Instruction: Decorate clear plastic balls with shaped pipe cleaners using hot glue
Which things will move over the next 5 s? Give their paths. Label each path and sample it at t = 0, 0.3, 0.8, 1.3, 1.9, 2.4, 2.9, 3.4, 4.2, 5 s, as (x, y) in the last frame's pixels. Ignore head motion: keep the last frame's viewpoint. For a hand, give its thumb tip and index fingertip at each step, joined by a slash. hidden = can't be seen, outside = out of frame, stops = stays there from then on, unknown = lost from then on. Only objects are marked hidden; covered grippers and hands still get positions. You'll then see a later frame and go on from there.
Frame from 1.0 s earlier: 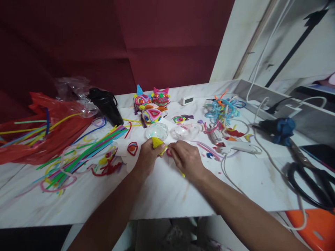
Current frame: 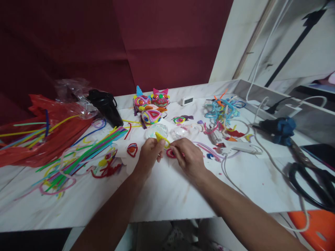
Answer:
yellow pipe cleaner: (160, 138) (158, 142) (158, 143) (159, 144) (159, 144) (158, 144) (159, 146) (165, 150) (164, 141) (167, 145)
yellow pipe cleaner with zigzag bends: hidden hidden hidden hidden (180, 161) (182, 166) (183, 170) (185, 175) (175, 167) (167, 171)
left hand: (166, 140)/(162, 145) (167, 143)/(165, 138) (168, 145)/(165, 143) (167, 147)/(165, 143) (166, 147)/(163, 143) (166, 147)/(164, 149) (165, 146)/(162, 154) (168, 149)/(163, 158) (169, 145)/(166, 146) (164, 142)/(164, 150)
right hand: (174, 148)/(169, 149) (171, 150)/(166, 149) (169, 149)/(170, 146) (172, 151)/(173, 153) (172, 150)/(174, 153) (171, 148)/(169, 150) (178, 152)/(169, 153) (172, 149)/(175, 155) (172, 144)/(175, 147) (172, 145)/(171, 147)

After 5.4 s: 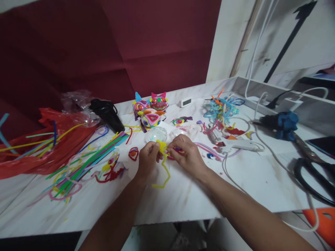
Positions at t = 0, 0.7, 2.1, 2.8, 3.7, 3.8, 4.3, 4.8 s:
yellow pipe cleaner: (163, 146) (162, 145) (163, 149) (171, 150) (168, 146) (170, 147) (166, 149) (167, 140)
yellow pipe cleaner with zigzag bends: (167, 172) (169, 170) (166, 172) (168, 171) (167, 170) (165, 165) (167, 165) (173, 161)
left hand: (160, 143)/(159, 151) (159, 142)/(159, 147) (164, 145)/(158, 154) (167, 147)/(163, 155) (162, 144)/(161, 150) (163, 145)/(162, 149) (159, 144)/(158, 143) (157, 143)/(157, 141)
right hand: (170, 149)/(169, 151) (166, 151)/(168, 150) (168, 152)/(163, 150) (172, 145)/(176, 145) (161, 157)/(167, 154) (163, 154)/(169, 157) (173, 154)/(172, 159) (170, 145)/(174, 152)

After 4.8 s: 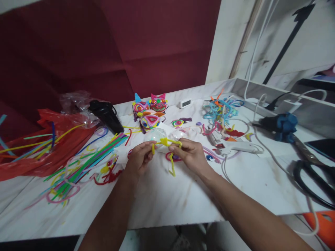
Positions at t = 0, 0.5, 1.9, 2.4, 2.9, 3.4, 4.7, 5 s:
yellow pipe cleaner: (166, 142) (170, 143) (167, 146) (119, 140) (115, 137) hidden (115, 142) (131, 157)
yellow pipe cleaner with zigzag bends: (172, 163) (177, 163) (184, 172) (136, 154) hidden hidden (106, 176) (115, 204)
left hand: (156, 145)/(156, 143) (164, 157)/(166, 156) (161, 149)/(163, 143) (117, 144)/(118, 138) (139, 144)/(139, 140) (147, 147)/(148, 141) (114, 151)/(116, 148) (126, 168)/(130, 161)
right hand: (169, 147)/(173, 155) (171, 146)/(172, 149) (167, 150)/(169, 154) (166, 155)/(164, 158) (177, 156)/(172, 156) (173, 158)/(172, 158) (166, 156)/(166, 154) (130, 175)/(129, 168)

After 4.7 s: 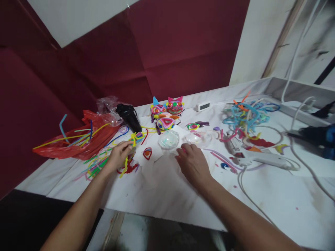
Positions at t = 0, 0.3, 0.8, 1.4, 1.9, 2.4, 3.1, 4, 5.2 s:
yellow pipe cleaner: (134, 139) (145, 153) (139, 162) (145, 159) (151, 172) (152, 164) (142, 169) (165, 155) (168, 145)
yellow pipe cleaner with zigzag bends: (126, 166) (130, 189) (129, 200) (126, 196) (131, 200) (108, 179) (107, 173) stops
left hand: (132, 146)/(134, 144) (141, 162)/(145, 157) (135, 173)/(140, 165) (140, 174)/(140, 172) (144, 178)/(143, 180) (112, 162)/(112, 163) (148, 168)/(150, 167) (151, 147)/(151, 158) (144, 141)/(143, 146)
right hand: (177, 156)/(177, 155) (144, 168)/(144, 162) (141, 170)/(143, 173) (145, 164)/(148, 165) (140, 170)/(143, 172) (147, 167)/(148, 174) (142, 184)/(141, 193) (183, 159)/(183, 167) (196, 149)/(194, 154)

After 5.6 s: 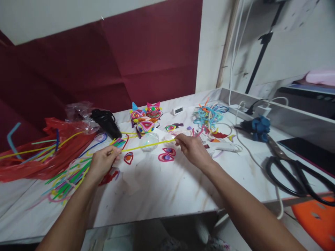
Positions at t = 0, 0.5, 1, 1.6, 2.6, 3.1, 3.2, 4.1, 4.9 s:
yellow pipe cleaner: (148, 146) (155, 150) (168, 137) (174, 137) (172, 134) (174, 137) (174, 136) (173, 137) (172, 139)
left hand: (121, 149)/(120, 156) (158, 149)/(160, 147) (164, 137)/(162, 140) (169, 137)/(168, 139) (168, 135)/(169, 138) (171, 137)/(172, 139) (168, 136)/(171, 139) (169, 137)/(172, 139) (168, 139)/(170, 142)
right hand: (179, 142)/(175, 145) (162, 151)/(159, 154) (168, 139)/(169, 139) (172, 140)/(174, 137) (173, 139)/(173, 135) (174, 138)/(177, 141) (178, 138)/(181, 141) (177, 137)/(174, 139) (173, 142)/(174, 142)

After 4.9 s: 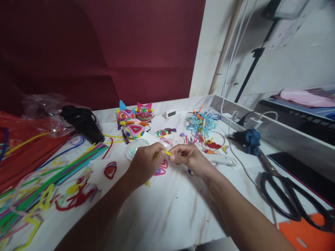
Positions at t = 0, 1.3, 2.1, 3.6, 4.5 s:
yellow pipe cleaner: (167, 153) (167, 154) (167, 149) (169, 152) (161, 164)
left hand: (162, 153)/(164, 155) (161, 151)/(164, 153) (163, 150)/(164, 154) (168, 152)/(167, 153) (172, 154)/(172, 154)
right hand: (169, 159)/(169, 156) (171, 161)/(169, 157) (171, 152)/(171, 153) (169, 160)/(172, 161) (171, 158)/(172, 158)

